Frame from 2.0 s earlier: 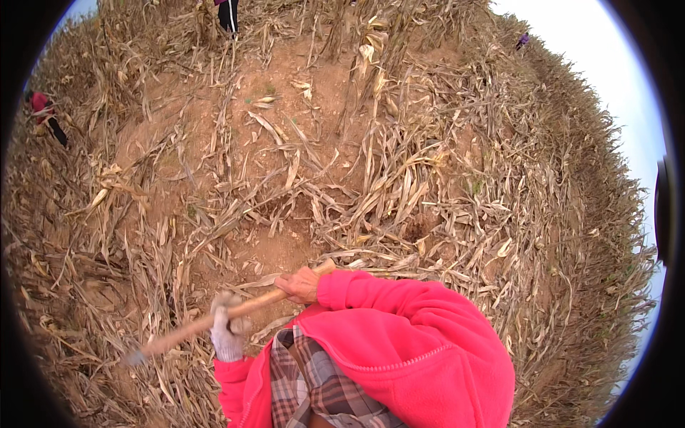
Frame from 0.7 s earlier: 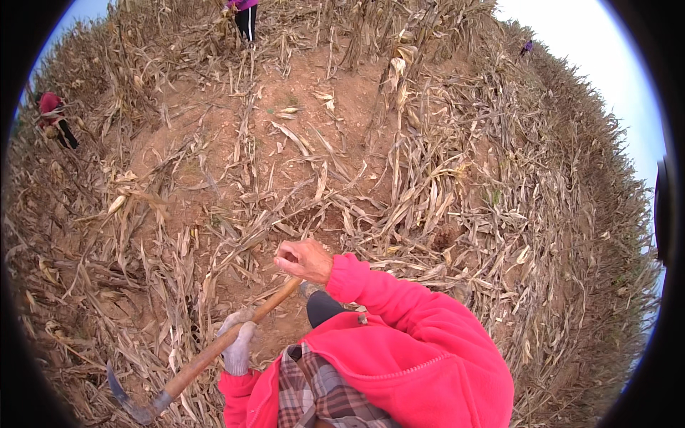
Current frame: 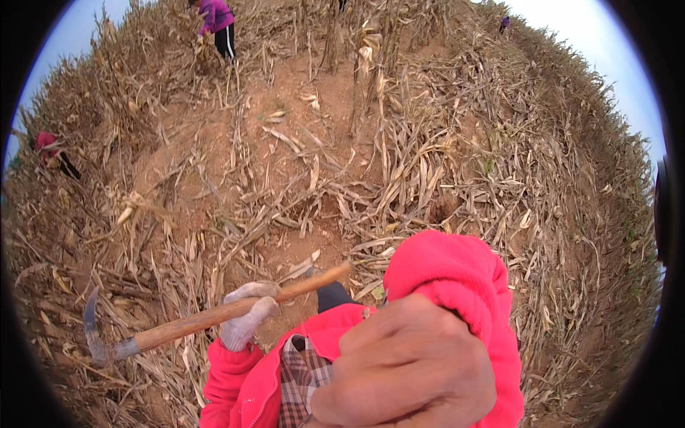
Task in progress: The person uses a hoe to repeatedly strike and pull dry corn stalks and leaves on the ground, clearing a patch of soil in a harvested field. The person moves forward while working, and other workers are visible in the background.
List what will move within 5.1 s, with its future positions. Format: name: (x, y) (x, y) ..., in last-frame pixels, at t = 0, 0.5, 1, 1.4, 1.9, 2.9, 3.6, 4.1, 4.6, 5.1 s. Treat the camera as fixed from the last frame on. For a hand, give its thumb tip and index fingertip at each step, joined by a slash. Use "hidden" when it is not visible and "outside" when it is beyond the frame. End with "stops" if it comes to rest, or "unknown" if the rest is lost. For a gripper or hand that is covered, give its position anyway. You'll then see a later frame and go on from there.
wooden-handled sickle: (198, 320) (172, 309) (160, 266) (267, 265) (288, 264) (223, 378) (201, 314) (174, 270) (170, 298) (201, 379)
dry leafy corn stalk: hidden hidden hidden hidden hidden (188, 420) (282, 390) (290, 372) (338, 371) (342, 372)
left hand: (267, 303)/(269, 295) (221, 296)/(225, 291) (204, 278)/(215, 277) (245, 344)/(247, 337) (251, 369)/(254, 368) (164, 370)/(148, 381) (264, 365)/(267, 373) (272, 359)/(273, 363) (328, 378)/(329, 381) (337, 375)/(334, 380)
right hand: outside/(325, 418) (291, 290)/(284, 274) (270, 318)/(265, 300) (286, 303)/(289, 305) (291, 278)/(296, 278) (266, 359)/(258, 355) (238, 306)/(237, 302) (200, 258)/(200, 255) (197, 268)/(194, 266) (215, 324)/(207, 323)

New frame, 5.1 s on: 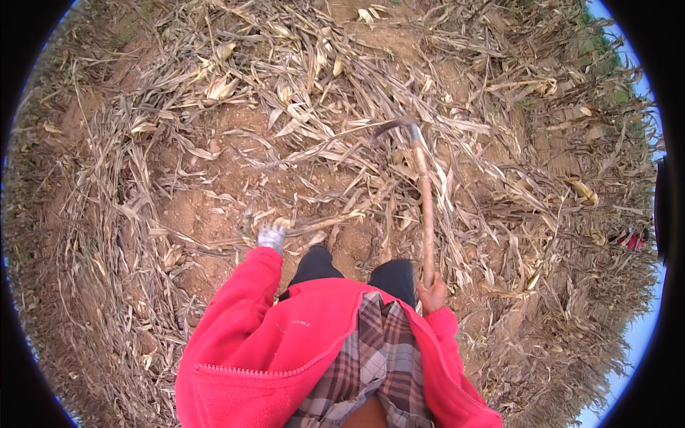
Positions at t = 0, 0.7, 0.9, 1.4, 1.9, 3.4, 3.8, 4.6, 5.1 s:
wooden-handled sickle: (426, 198) (383, 136) (385, 95) (442, 111) (454, 116) (428, 5) outside outside outside
dry leafy corn stalk: (276, 233) (266, 186) (266, 186) hidden hidden hidden hidden hidden hidden
left hand: (279, 235)/(282, 225) (255, 216)/(251, 211) (235, 181)/(232, 179) (256, 159)/(250, 158) (286, 98)/(281, 98) (340, 15)/(334, 18) (335, 17)/(331, 20) outside outside/(388, 4)
right hand: (419, 282)/(428, 278) (395, 204)/(399, 199) (399, 165)/(403, 160) (430, 150)/(433, 152) (434, 140)/(437, 146) (441, 29)/(444, 29) (433, 7)/(436, 9) outside outside

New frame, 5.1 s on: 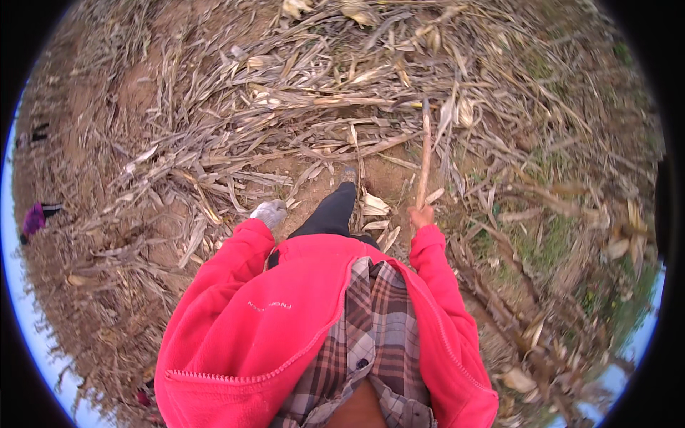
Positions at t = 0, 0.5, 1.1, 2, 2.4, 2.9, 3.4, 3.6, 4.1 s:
wooden-handled sickle: (425, 158) (403, 127) (461, 164) (448, 160) (502, 118) (440, 160) (443, 161) (439, 157) (507, 131)
corn stalk with large husk and green base: (305, 105) (305, 105) (357, 174) (351, 185) (367, 195) (314, 146) (363, 200) (380, 199) (312, 125)
left hand: (285, 213)/(284, 209) (297, 203)/(294, 195) (373, 181)/(358, 173) (356, 205)/(344, 194) (379, 205)/(372, 196) (321, 138)/(322, 134) (376, 194)/(372, 195) (391, 199)/(387, 199) (330, 119)/(325, 122)
right hand: (407, 207)/(410, 210) (410, 161)/(414, 162) (459, 215)/(463, 214) (426, 185)/(430, 188) (479, 133)/(480, 134) (420, 189)/(422, 190) (422, 190)/(424, 192) (415, 181)/(418, 183) (480, 158)/(484, 159)

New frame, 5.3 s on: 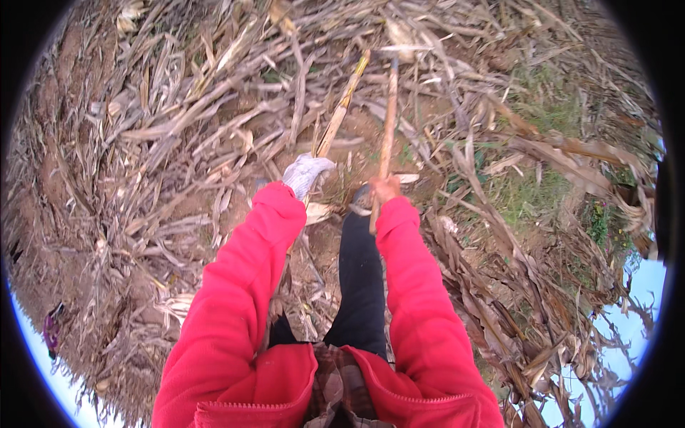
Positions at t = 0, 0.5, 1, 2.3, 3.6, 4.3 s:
wooden-handled sickle: (389, 128) (380, 98) (469, 46) (407, 117) (374, 143) (393, 129)
corn stalk with large husk and green base: (314, 163) (288, 148) (276, 150) (258, 131) (295, 178) (281, 174)
left hand: (332, 168)/(332, 169) (296, 156)/(286, 155) (281, 157)/(275, 152) (262, 150)/(256, 146) (301, 195)/(297, 199) (294, 174)/(294, 178)
right hand: (368, 177)/(373, 180) (362, 137)/(365, 140) (426, 98)/(432, 97) (395, 154)/(401, 153) (358, 195)/(362, 195) (381, 180)/(383, 184)

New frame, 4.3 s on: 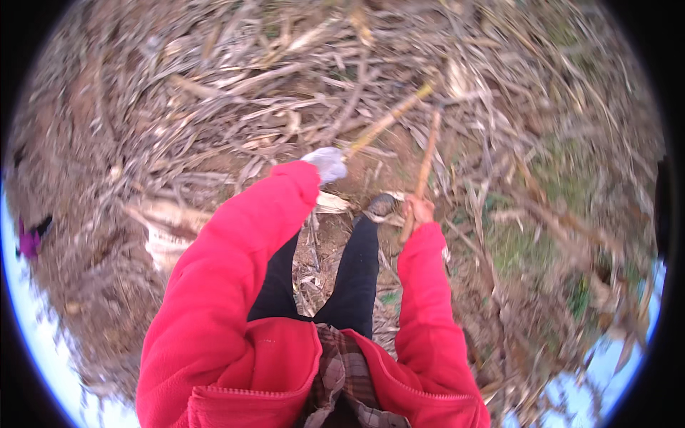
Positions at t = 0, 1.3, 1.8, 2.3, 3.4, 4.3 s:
wooden-handled sickle: (428, 158) (454, 141) (443, 125) hidden (291, 170) (262, 107)
corn stalk with large husk and green base: (326, 166) (327, 137) (346, 120) (200, 220) (150, 245) (173, 282)
left hand: (338, 170)/(336, 173) (354, 124)/(350, 125) (373, 113)/(369, 112) (243, 202)/(232, 194) (189, 260)/(189, 256) (200, 279)/(200, 274)
right hand: (405, 197)/(406, 201) (435, 195)/(439, 197) (431, 170)/(432, 173) (437, 240)/(437, 241) (328, 255)/(336, 254) (266, 159)/(272, 157)

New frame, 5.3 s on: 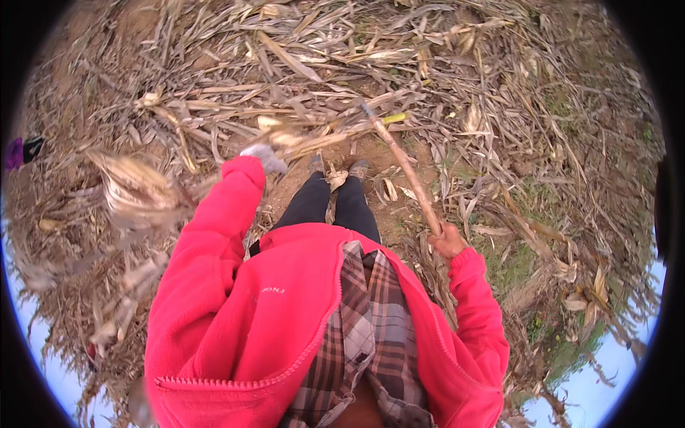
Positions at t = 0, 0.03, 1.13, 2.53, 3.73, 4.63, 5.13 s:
wooden-handled sickle: (402, 163) (403, 163) (474, 146) (446, 111) (434, 126) (442, 133) (467, 220)
corn stalk with large husk and green base: (255, 163) (260, 163) outside (287, 150) (292, 212) (270, 97) (244, 114)
thin dry corn stalk with husk: hidden hidden (401, 11) (349, 99) (340, 148) (327, 75) (183, 129)
left hand: (281, 168)/(273, 161) (283, 174)/(276, 170) outside (270, 148)/(271, 137) (288, 216)/(282, 211) (251, 90)/(255, 81) (261, 118)/(259, 118)
right hand: (428, 238)/(432, 229) (429, 240)/(432, 231) (451, 173)/(450, 175) (429, 142)/(433, 141) (413, 147)/(415, 148) (426, 169)/(427, 173) (447, 231)/(449, 237)

